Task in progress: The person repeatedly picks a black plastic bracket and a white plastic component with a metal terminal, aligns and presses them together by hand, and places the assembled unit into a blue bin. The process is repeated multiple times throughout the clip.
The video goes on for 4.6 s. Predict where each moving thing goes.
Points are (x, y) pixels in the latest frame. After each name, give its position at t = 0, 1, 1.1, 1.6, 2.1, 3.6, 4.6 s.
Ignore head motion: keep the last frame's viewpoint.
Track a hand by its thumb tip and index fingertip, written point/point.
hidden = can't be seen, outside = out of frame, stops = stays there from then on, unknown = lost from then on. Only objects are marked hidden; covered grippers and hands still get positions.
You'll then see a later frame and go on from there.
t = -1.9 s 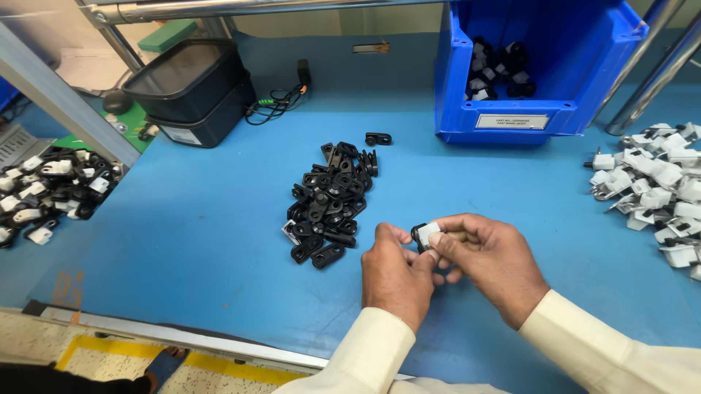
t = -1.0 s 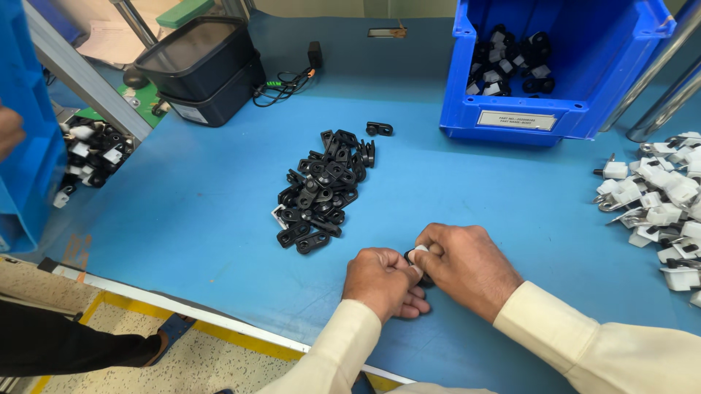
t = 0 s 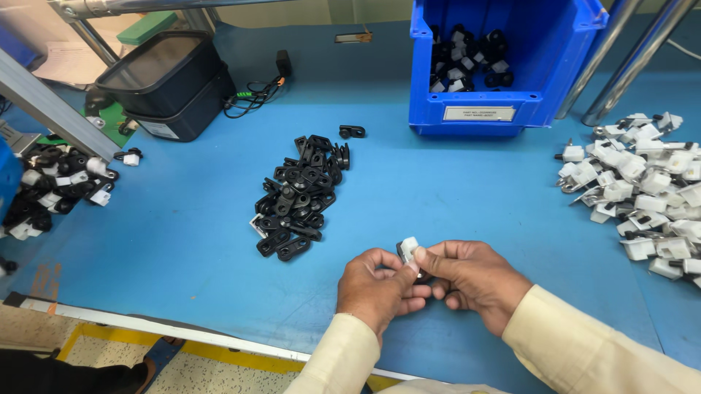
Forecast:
black plastic bracket: (406, 258) (425, 263) (427, 263) (430, 258) (436, 269) (443, 267) (452, 267)
white plastic component with metal terminal: (410, 250) (416, 257) (418, 260) (423, 255) (445, 269) (451, 270) (446, 265)
left hand: (415, 263)/(403, 263) (425, 275)/(410, 253) (428, 275)/(413, 252) (437, 262)/(416, 252) (443, 268)/(442, 264) (452, 271)/(447, 272) (445, 263)/(444, 273)
right hand: (418, 256)/(421, 270) (438, 271)/(432, 274) (443, 271)/(435, 275) (454, 258)/(443, 270) (451, 257)/(453, 264) (459, 253)/(457, 261) (459, 264)/(451, 254)

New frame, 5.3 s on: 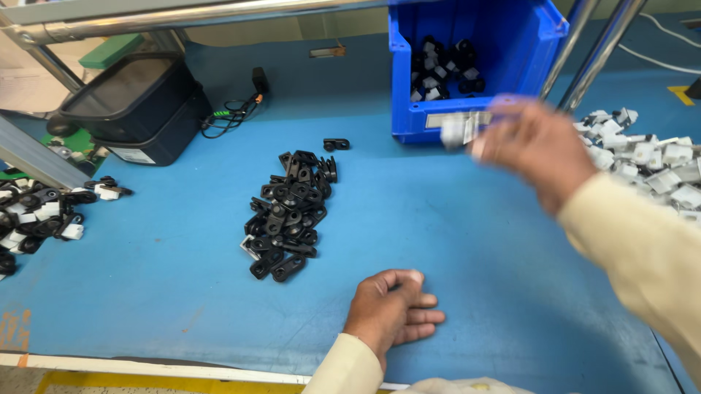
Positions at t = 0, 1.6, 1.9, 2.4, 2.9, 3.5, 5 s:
black plastic bracket: (266, 264) (266, 264) (266, 264) (258, 269) (411, 275) (452, 300) (475, 287)
white plastic component with metal terminal: hidden hidden hidden hidden hidden (561, 203) (480, 269)
left hand: (413, 274)/(420, 283) (4, 53)/(48, 55) (187, 179)/(195, 180) (252, 282)/(244, 271) (406, 270)/(401, 260) (445, 291)/(435, 284) (466, 282)/(449, 291)
right hand: (487, 152)/(491, 119) (471, 253)/(464, 241) (471, 255)/(463, 243) (465, 257)/(457, 243) (423, 281)/(411, 272) (565, 228)/(563, 199) (477, 277)/(483, 259)

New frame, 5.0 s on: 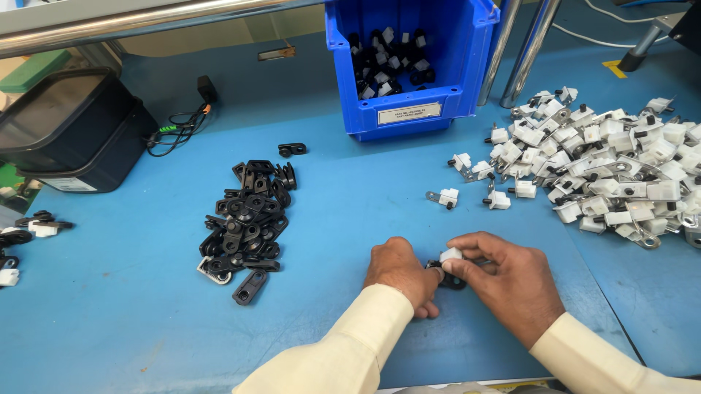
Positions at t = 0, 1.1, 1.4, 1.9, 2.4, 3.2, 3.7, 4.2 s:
black plastic bracket: (447, 276) (443, 276) (434, 267) (436, 274) (435, 274) (427, 269) (435, 274) (424, 268)
white plastic component with metal terminal: (450, 257) (438, 260) (438, 258) (436, 255) (433, 256) (428, 257) (425, 261) (417, 259)
left hand: (438, 272)/(423, 283) (433, 266)/(422, 273) (456, 272)/(428, 286) (425, 263)/(427, 279) (443, 267)/(431, 288) (436, 271)/(429, 282) (438, 275)/(425, 263) (427, 276)/(416, 255)
right hand: (447, 266)/(452, 247) (438, 269)/(434, 244) (442, 260)/(437, 244) (432, 256)/(430, 246) (431, 254)/(430, 255) (431, 244)/(434, 256) (430, 251)/(442, 273) (442, 277)/(435, 269)

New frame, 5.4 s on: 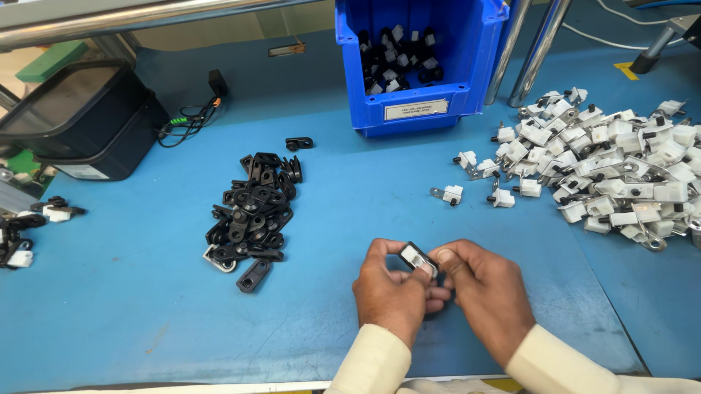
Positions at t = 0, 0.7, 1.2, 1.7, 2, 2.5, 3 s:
black plastic bracket: (418, 259) (417, 252) (426, 251) (434, 251) (432, 246) (434, 244) (438, 245)
white plastic component with metal terminal: (414, 257) (412, 252) (421, 253) (431, 254) (432, 247) (433, 248) (439, 248)
left hand: (429, 264)/(413, 249) (428, 256)/(407, 250) (424, 251)/(419, 251) (437, 255)/(429, 259) (436, 247)/(429, 255) (446, 248)/(433, 252) (448, 247)/(438, 249)
right hand: (440, 256)/(433, 262) (443, 252)/(435, 260) (450, 234)/(440, 243) (455, 224)/(443, 244) (440, 232)/(438, 255) (447, 235)/(443, 254) (451, 229)/(444, 237)

